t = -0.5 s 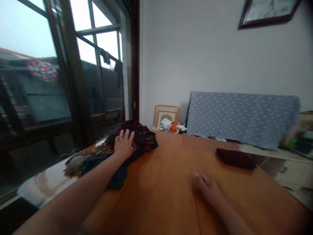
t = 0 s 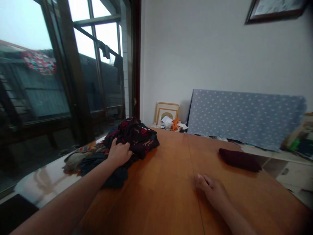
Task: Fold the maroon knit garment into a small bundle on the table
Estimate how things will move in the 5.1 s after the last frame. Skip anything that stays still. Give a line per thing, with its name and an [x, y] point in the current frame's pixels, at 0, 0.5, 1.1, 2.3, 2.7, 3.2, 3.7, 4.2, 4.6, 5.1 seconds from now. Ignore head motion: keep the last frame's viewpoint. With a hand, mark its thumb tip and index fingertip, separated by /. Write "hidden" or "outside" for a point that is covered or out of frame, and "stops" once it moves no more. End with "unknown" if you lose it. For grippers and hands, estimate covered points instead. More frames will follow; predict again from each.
dark maroon garment with red floral pattern: [132, 138] [131, 142] [135, 155] [91, 156] [89, 159] stops
dark gray shirt: hidden hidden [126, 140] [126, 140] [126, 140] [139, 141] [165, 172] [176, 189] [190, 186] [179, 190]
left hand: [132, 151]/[128, 150] [135, 146]/[127, 131] [141, 166]/[141, 165] [96, 163]/[102, 152] [124, 146]/[122, 141] [136, 138]/[137, 138] [211, 219]/[214, 213] [177, 171]/[178, 172] [167, 169]/[162, 164] [179, 172]/[178, 176]
right hand: [199, 177]/[202, 186] [199, 177]/[203, 187] [198, 178]/[203, 188] [198, 179]/[199, 185] [197, 179]/[200, 186] [198, 178]/[202, 188] [204, 173]/[202, 179] [191, 188]/[189, 179] [225, 171]/[225, 172] [190, 190]/[190, 170]

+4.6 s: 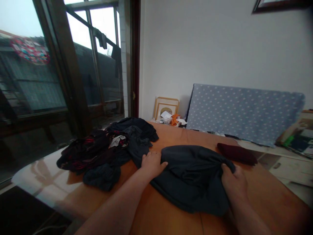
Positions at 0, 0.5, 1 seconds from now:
dark gray shirt: [190, 178] [179, 181] [183, 178]
left hand: [167, 162]/[162, 157] [179, 164]/[178, 168] unknown
right hand: [223, 164]/[223, 165] [189, 182]/[189, 163] [197, 179]/[192, 170]

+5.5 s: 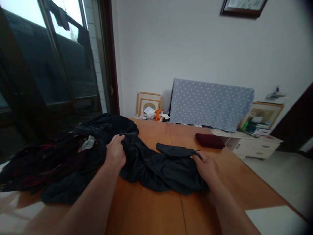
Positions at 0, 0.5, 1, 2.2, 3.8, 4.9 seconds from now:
dark gray shirt: [161, 168] [169, 169] [168, 170] [171, 163] hidden [157, 173]
right hand: [194, 155]/[195, 155] [228, 152]/[227, 151] [209, 150]/[218, 144] [209, 153]/[204, 153] [235, 154]/[214, 155] [182, 165]/[184, 164]

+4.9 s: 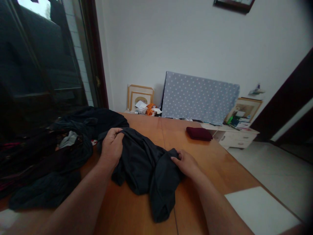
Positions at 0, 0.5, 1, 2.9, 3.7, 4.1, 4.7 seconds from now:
dark gray shirt: [148, 167] [164, 167] [156, 185] [148, 153] [151, 152] [155, 152] [156, 150]
left hand: [124, 132]/[124, 132] [118, 131]/[109, 126] [155, 165]/[151, 169] [130, 135]/[131, 135] [134, 132]/[143, 130] [141, 137]/[137, 132] [143, 145]/[147, 143]
right hand: [173, 158]/[175, 157] [207, 145]/[202, 141] [180, 154]/[178, 157] unknown

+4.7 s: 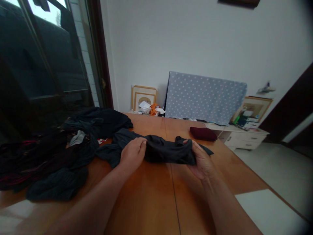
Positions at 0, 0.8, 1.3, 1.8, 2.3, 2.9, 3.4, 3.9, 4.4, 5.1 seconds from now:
dark gray shirt: [159, 149] [161, 154] [160, 153] [151, 160] [152, 170] [158, 176] [163, 184] [165, 175] [161, 177] [166, 185]
left hand: [146, 144]/[150, 142] [153, 156]/[156, 152] [145, 145]/[149, 142] [163, 198]/[170, 188] [130, 139]/[130, 139] [145, 150]/[143, 144] [161, 175]/[165, 176] [137, 147]/[131, 151] [136, 150]/[134, 145] [163, 179]/[172, 168]
right hand: [191, 142]/[187, 143] [178, 150]/[174, 152] [190, 154]/[188, 160] [174, 152]/[171, 151] [175, 150]/[175, 149] [176, 149]/[174, 151] [169, 157]/[170, 159] [182, 149]/[181, 149] [168, 172]/[170, 174] [167, 160]/[166, 163]

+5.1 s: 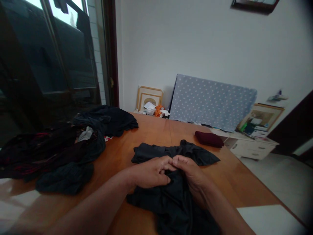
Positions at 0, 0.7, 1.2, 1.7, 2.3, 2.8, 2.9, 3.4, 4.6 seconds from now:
dark gray shirt: [171, 189] [168, 181] [172, 172] [167, 176] [170, 168] [170, 171] [169, 171] [166, 173] [167, 175]
left hand: [170, 183]/[178, 171] [164, 161]/[160, 155] [139, 139]/[137, 143] [148, 144]/[149, 140] [135, 134]/[137, 134] [126, 128]/[124, 124] [140, 135]/[140, 130] [157, 151]/[160, 141] [148, 135]/[149, 139]
right hand: [174, 162]/[172, 166] [188, 152]/[188, 150] [223, 146]/[219, 142] [202, 149]/[207, 145] [206, 149]/[203, 148] [233, 147]/[224, 140] [217, 146]/[213, 138] [184, 168]/[181, 169] [203, 147]/[201, 146]

